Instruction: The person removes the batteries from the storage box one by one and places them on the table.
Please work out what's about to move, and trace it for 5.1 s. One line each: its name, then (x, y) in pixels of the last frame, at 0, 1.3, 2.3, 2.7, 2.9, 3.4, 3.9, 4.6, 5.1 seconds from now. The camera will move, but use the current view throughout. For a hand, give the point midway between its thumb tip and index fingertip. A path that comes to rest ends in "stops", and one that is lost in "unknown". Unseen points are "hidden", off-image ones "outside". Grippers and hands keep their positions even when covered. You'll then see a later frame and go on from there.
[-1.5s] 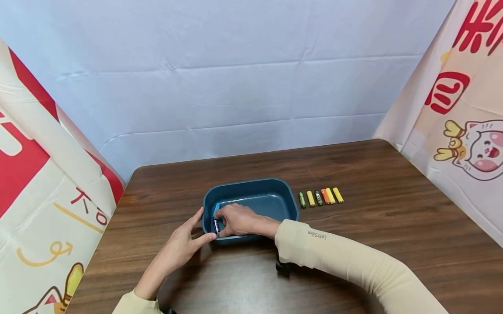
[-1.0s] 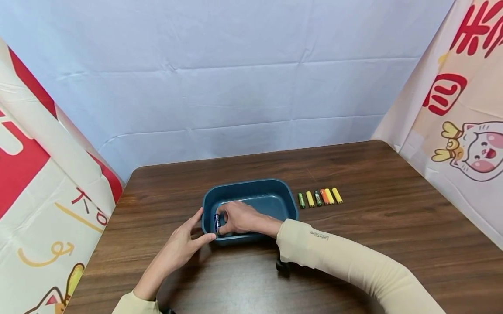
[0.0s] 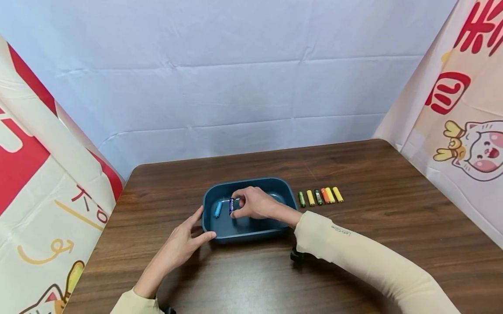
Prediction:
dark blue battery: (232, 206) (294, 176) (340, 178) (345, 186) (345, 188) (345, 192) stops
right hand: (237, 209) (300, 181) (346, 182) (351, 188) (351, 190) stops

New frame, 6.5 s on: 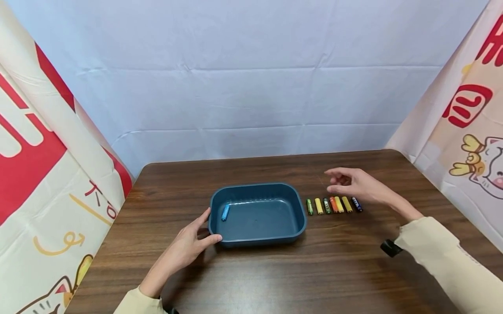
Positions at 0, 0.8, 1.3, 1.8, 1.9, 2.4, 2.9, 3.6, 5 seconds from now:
light blue battery: (226, 212) (226, 212) (226, 212) (226, 212) (225, 212) (223, 213) (221, 215) (221, 212) (274, 187)
right hand: (332, 182) (259, 194) (239, 207) (234, 214) (234, 214) (229, 214) (225, 215) (226, 216) (281, 189)

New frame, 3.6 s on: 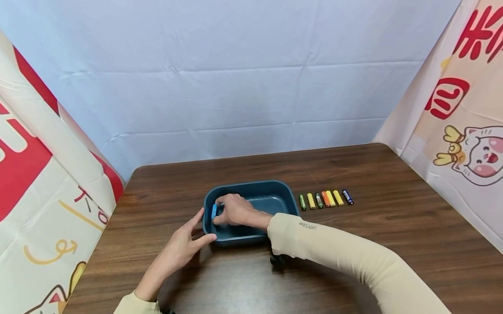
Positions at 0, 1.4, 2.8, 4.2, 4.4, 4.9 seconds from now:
light blue battery: (214, 211) (266, 184) (354, 188) (353, 196) stops
right hand: (220, 215) (273, 186) (360, 191) (358, 196) stops

